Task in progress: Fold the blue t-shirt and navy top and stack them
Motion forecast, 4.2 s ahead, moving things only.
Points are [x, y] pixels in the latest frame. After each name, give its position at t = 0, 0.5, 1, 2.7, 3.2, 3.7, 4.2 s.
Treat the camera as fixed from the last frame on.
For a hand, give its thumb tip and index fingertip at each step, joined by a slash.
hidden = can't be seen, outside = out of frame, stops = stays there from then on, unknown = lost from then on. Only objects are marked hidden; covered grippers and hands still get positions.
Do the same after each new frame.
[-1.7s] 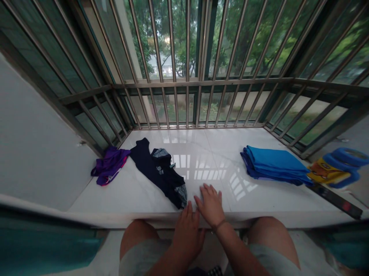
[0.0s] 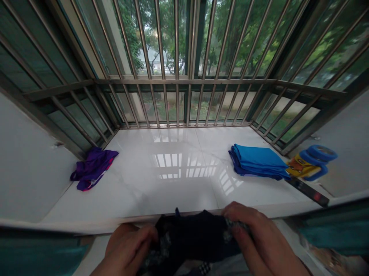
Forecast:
navy top with patterned sleeves: [193, 238] [214, 237] [226, 236] [183, 209] [183, 187] [184, 188] [183, 190]
left hand: [150, 245]/[155, 242] outside/[168, 246] outside/[207, 230] [125, 186]/[119, 186] [164, 176]/[164, 171] [169, 217]/[169, 204] [154, 163]/[150, 166]
right hand: [232, 232]/[220, 218] [248, 226]/[241, 217] [243, 206]/[241, 196] [246, 181]/[240, 176] [211, 174]/[209, 168] [216, 196]/[215, 195] [207, 161]/[211, 161]

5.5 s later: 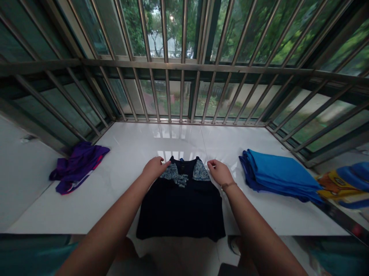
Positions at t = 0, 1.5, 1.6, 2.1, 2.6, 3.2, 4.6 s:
navy top with patterned sleeves: [182, 199] [182, 205] [181, 203] [179, 204] [181, 190] [183, 202] [162, 203]
left hand: [169, 162]/[164, 163] [161, 172]/[158, 168] [160, 172]/[158, 166] [164, 176]/[166, 166] [158, 155]/[162, 153] [144, 224]/[147, 207] [133, 182]/[131, 179]
right hand: [208, 164]/[206, 165] [205, 172]/[208, 169] [204, 174]/[205, 170] [204, 173]/[204, 167] [215, 158]/[211, 155] [223, 212]/[225, 206] [172, 198]/[178, 192]

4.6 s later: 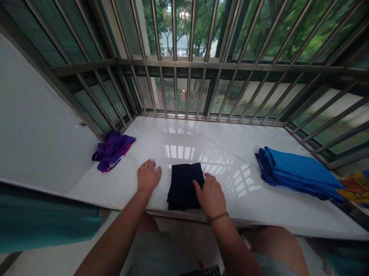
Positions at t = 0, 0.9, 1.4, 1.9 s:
navy top with patterned sleeves: [185, 186] [260, 172] [304, 165] [304, 165]

